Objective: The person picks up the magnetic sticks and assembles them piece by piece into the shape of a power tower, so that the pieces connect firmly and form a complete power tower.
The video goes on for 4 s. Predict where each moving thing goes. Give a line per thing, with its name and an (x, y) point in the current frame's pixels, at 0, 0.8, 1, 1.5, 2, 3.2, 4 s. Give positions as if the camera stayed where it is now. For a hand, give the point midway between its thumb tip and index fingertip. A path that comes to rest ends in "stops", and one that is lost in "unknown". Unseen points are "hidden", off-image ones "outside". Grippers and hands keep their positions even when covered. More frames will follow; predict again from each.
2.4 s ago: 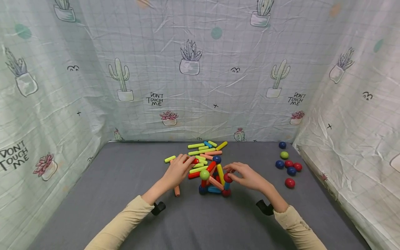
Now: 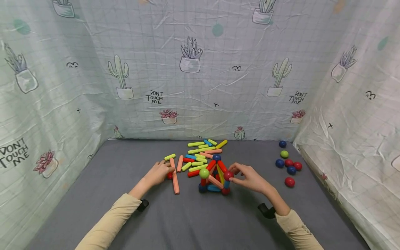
short red magnetic stick: (170, 174) (181, 163) (195, 165) (214, 171) (220, 174) (216, 174) (216, 174)
short lime magnetic stick: (169, 157) (169, 157) (169, 157) (169, 157) (169, 157) (171, 156) (186, 147)
left hand: (169, 174) (183, 164) (197, 167) (215, 173) (221, 177) (170, 159) (187, 147)

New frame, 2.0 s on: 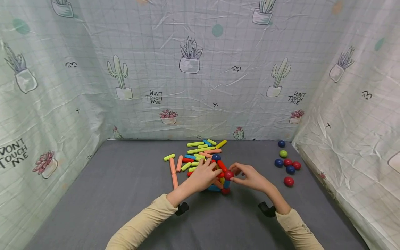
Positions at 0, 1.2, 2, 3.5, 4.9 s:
short lime magnetic stick: (169, 157) (170, 156) (186, 148) (217, 150) (217, 150)
short lime magnetic stick: (186, 166) (186, 166) (186, 166) (186, 166) (205, 164)
left hand: (220, 178) (170, 159) (187, 148) (188, 160) (206, 164)

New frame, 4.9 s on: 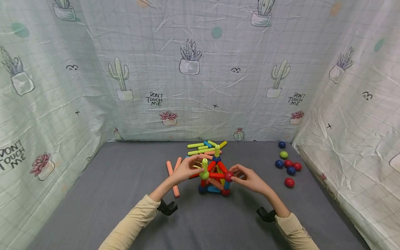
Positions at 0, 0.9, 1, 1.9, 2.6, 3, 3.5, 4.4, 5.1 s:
short lime magnetic stick: hidden hidden hidden hidden (220, 154) (230, 167) stops
left hand: (206, 164) (196, 167) (196, 167) (192, 162) (220, 153) (230, 168) (219, 153) (208, 162) (209, 162)
right hand: (230, 176) (230, 176) (230, 176) (230, 176) (229, 176) (230, 176) (242, 169) (274, 160) (278, 163)

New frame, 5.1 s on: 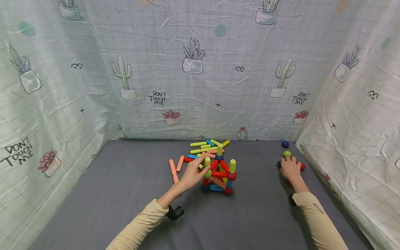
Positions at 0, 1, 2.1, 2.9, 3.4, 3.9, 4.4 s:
blue magnetic ball: (280, 164) (232, 140) (221, 141) stops
red magnetic ball: (291, 165) (291, 165) hidden hidden (283, 159) (243, 149) (236, 158)
right hand: (282, 164) (231, 142) (266, 145) (289, 162) (283, 160) (242, 151) (234, 159)

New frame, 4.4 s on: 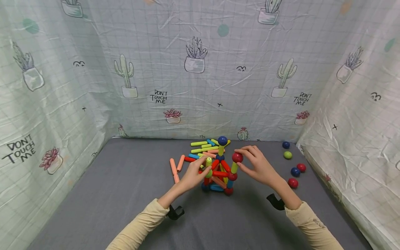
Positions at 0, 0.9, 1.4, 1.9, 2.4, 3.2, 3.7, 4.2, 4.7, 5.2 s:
red magnetic ball: (292, 183) (292, 183) (292, 183) (291, 182) (277, 163) (211, 155) stops
long peach magnetic stick: (176, 178) (176, 178) (176, 178) (176, 178) (176, 178) (176, 178) (176, 178) (176, 178) (182, 185) (184, 179)
left hand: (212, 163) (212, 164) (212, 163) (212, 163) (211, 164) (210, 164) (202, 164) (179, 167) (178, 184) (180, 180)
right hand: (235, 159) (272, 165) (290, 181) (290, 183) (271, 163) (210, 158) (227, 155) (236, 159) stops

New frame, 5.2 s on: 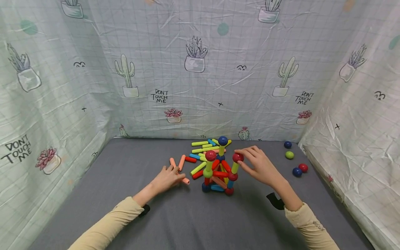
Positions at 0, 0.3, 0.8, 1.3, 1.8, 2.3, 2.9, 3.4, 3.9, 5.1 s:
magnetic stick-and-ball tower: (219, 173) (219, 173) (219, 173) (219, 173) (219, 173) (219, 173) (219, 173) (220, 172) (229, 172) (229, 169)
long peach magnetic stick: (182, 178) (192, 162) (216, 160) (223, 165) stops
left hand: (180, 179) (186, 163) (210, 158) (222, 161) (222, 164) (219, 161) (206, 152) (200, 169) (210, 158) (176, 157)

